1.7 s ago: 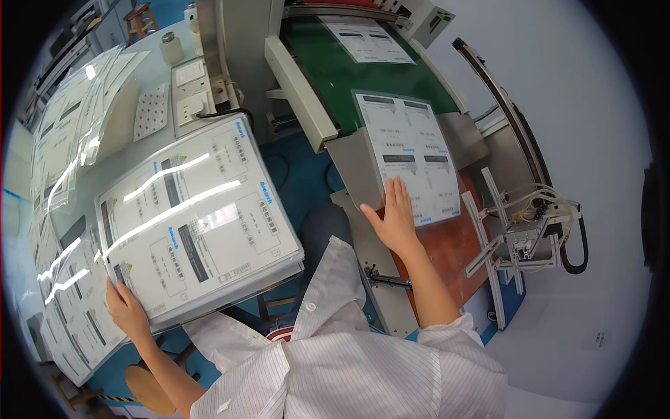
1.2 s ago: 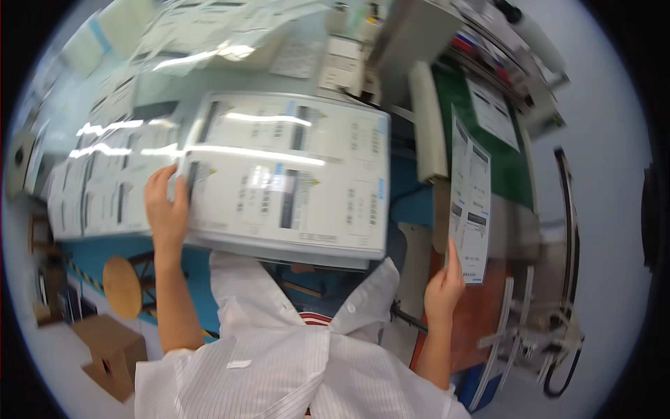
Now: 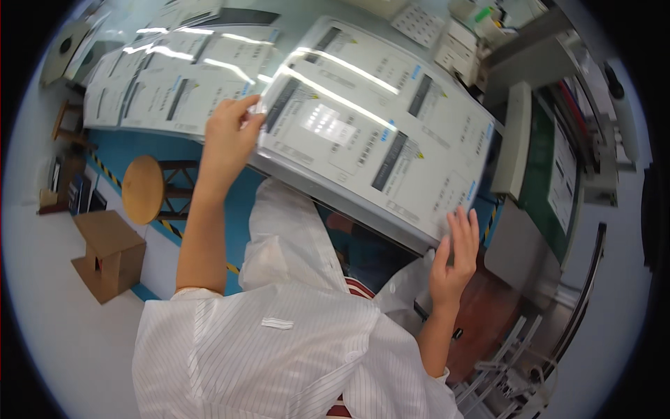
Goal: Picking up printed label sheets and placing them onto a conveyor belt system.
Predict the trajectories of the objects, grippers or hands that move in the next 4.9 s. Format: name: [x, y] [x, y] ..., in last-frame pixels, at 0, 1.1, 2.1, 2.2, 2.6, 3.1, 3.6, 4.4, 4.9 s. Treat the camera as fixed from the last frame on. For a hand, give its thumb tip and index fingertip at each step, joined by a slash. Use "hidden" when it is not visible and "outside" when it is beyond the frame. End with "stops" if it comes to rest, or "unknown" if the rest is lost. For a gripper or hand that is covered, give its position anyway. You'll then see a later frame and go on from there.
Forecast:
printed label sheet: [562, 176] [562, 176] [537, 243] [533, 250] [532, 243] [378, 123] [368, 119] [379, 128] [385, 130]
left hand: [259, 116]/[257, 99] [260, 95]/[246, 77] [271, 98]/[255, 81] [271, 98]/[255, 79] [288, 100]/[268, 78] [269, 85]/[288, 90] [256, 104]/[258, 100] [260, 93]/[253, 82] [262, 91]/[254, 79]
right hand: [444, 241]/[445, 214] [512, 234]/[524, 227] [491, 250]/[514, 255] [476, 261]/[505, 260] [505, 273]/[511, 257] [438, 258]/[425, 241] [433, 239]/[427, 214] [461, 216]/[460, 199] [505, 223]/[504, 206]

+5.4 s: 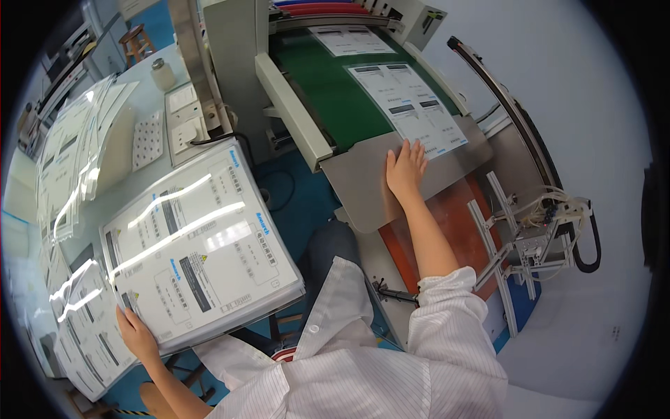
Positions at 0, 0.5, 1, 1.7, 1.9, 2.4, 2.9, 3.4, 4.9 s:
printed label sheet: [408, 105] [423, 132] [413, 170] [211, 227] [200, 229] [203, 229] [209, 235] [205, 236] [200, 235]
printed label sheet: [352, 40] [352, 40] [352, 40] [352, 40] [352, 40] [352, 40] [352, 40] [352, 40] [403, 173]
left hand: [126, 310]/[119, 305] [126, 308]/[119, 302] [129, 306]/[120, 302] [111, 313]/[128, 301] [130, 317]/[135, 308] [137, 325]/[132, 318] [129, 316]/[121, 310] [130, 305]/[121, 301] [131, 309]/[120, 304]
right hand: [391, 153]/[409, 140] [395, 155]/[416, 146] [371, 238]/[387, 202] [306, 294]/[271, 296] [298, 285]/[261, 285] [288, 286]/[257, 269] [275, 295]/[294, 228] [298, 253]/[290, 222] [375, 236]/[392, 201]

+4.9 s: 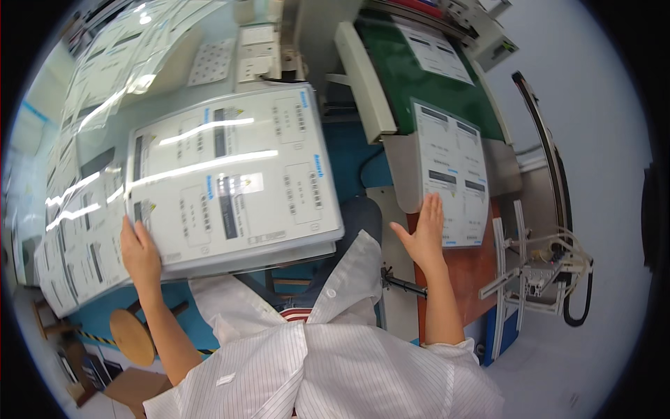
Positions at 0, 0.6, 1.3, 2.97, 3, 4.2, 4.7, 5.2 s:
printed label sheet: [452, 173] [249, 167] [213, 188] [230, 177] [230, 177] [230, 177] [230, 177] hidden
printed label sheet: [434, 52] [434, 52] [434, 52] [465, 120] [469, 122] [453, 167] [227, 187] [218, 182]
left hand: [138, 223]/[127, 215] [127, 221]/[150, 211] [140, 245]/[140, 246] [130, 223]/[122, 216] [130, 222]/[122, 216] [140, 224]/[128, 216] [131, 224]/[148, 217] [141, 247]/[135, 240]
right hand: [406, 222]/[432, 195] [347, 250]/[320, 233] [315, 233]/[291, 222] [430, 159]/[448, 150] [433, 158]/[451, 149] [433, 215]/[432, 188] [344, 254]/[317, 252] [327, 236]/[304, 224]

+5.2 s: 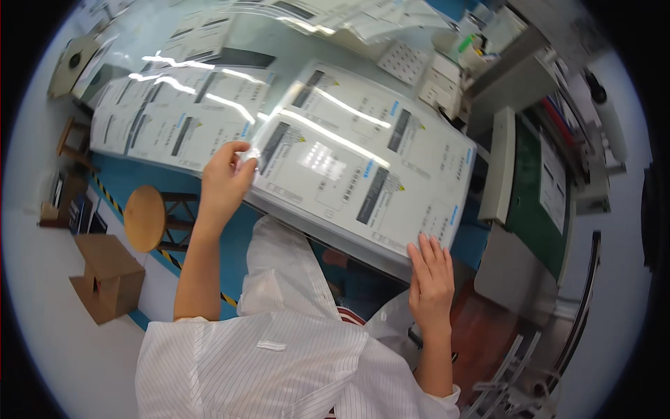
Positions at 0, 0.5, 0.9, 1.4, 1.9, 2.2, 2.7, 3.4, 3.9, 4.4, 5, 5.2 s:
printed label sheet: [553, 184] [553, 184] [553, 184] [553, 184] [548, 237] [547, 232] [546, 243] [530, 258] [512, 270] [417, 169] [363, 165] [362, 162]
left hand: [252, 161]/[248, 151] [246, 157]/[241, 145] [255, 144]/[245, 128] [258, 135]/[251, 125] [248, 135]/[237, 124] [248, 139]/[235, 127] [255, 145]/[245, 133] [256, 134]/[261, 129] [251, 139]/[258, 131] [237, 127]/[273, 132] [250, 149]/[251, 135] [252, 145]/[252, 130]
right hand: [422, 267]/[415, 246] [433, 276]/[457, 250] [431, 258]/[438, 252] [449, 271]/[451, 256] [515, 262]/[529, 265] [523, 253]/[537, 258] [521, 260]/[531, 267] [504, 273]/[516, 270] [472, 296]/[492, 282] [432, 302]/[425, 290] [435, 269]/[432, 249] [429, 270]/[429, 246]

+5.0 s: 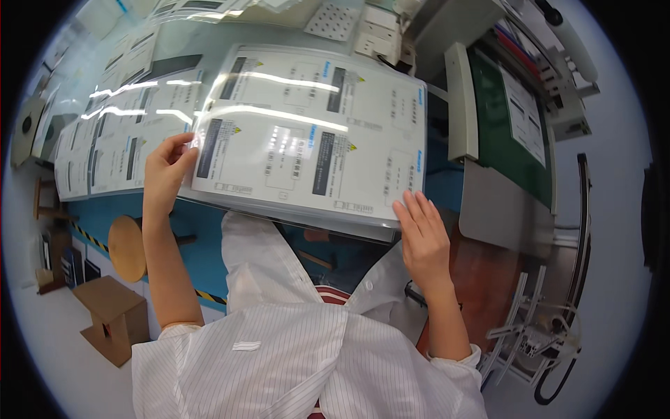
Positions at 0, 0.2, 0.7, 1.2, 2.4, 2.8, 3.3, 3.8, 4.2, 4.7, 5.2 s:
printed label sheet: [524, 115] [524, 115] [524, 115] [529, 162] [514, 203] [507, 211] [288, 164] [308, 134] [310, 135] [312, 134] [307, 134]
left hand: [193, 151]/[192, 136] [194, 146]/[192, 131] [191, 142]/[189, 130] [163, 137]/[166, 124] [183, 132]/[199, 129] [179, 131]/[202, 124] [163, 135]/[199, 129] [203, 131]/[203, 117] [207, 129]/[202, 111] [186, 134]/[195, 128] [182, 136]/[186, 129]
right hand: [411, 223]/[401, 203] [404, 225]/[397, 200] [463, 204]/[465, 184] [499, 194]/[513, 189] [483, 221]/[501, 217] [485, 246]/[494, 231] [407, 248]/[390, 236] [406, 219]/[396, 191] [397, 230]/[393, 194] [423, 195]/[418, 179] [467, 190]/[472, 173]

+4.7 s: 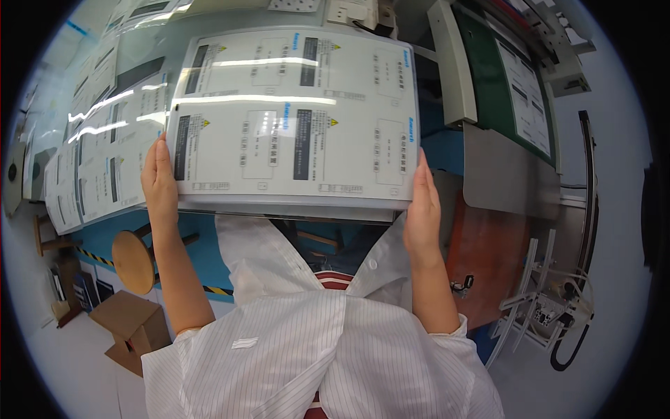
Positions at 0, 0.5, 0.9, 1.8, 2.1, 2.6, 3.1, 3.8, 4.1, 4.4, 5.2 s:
printed label sheet: [526, 96] [526, 96] [541, 134] [522, 176] [516, 170] [285, 124] [269, 115] [290, 117] [299, 115] stops
printed label sheet: hidden [523, 58] [523, 58] [523, 58] [523, 58] [523, 58] [523, 58] [523, 58] [523, 58] [523, 58] [536, 153]
left hand: [159, 144]/[168, 134] [157, 145]/[162, 136] [161, 142]/[161, 143] [164, 139]/[160, 134] [169, 145]/[162, 138] [162, 138]/[182, 133] [171, 149]/[168, 140] [163, 150]/[161, 138] [173, 133]/[164, 126] [166, 138]/[155, 132] [169, 141]/[157, 135]
right hand: [423, 169]/[415, 151] [471, 158]/[474, 139] [500, 159]/[516, 157] [471, 209]/[496, 194] [494, 218]/[500, 195] [397, 216]/[378, 203] [375, 203]/[345, 185] [417, 196]/[440, 155] [399, 207]/[427, 163] [469, 156]/[491, 139] [504, 159]/[520, 164]

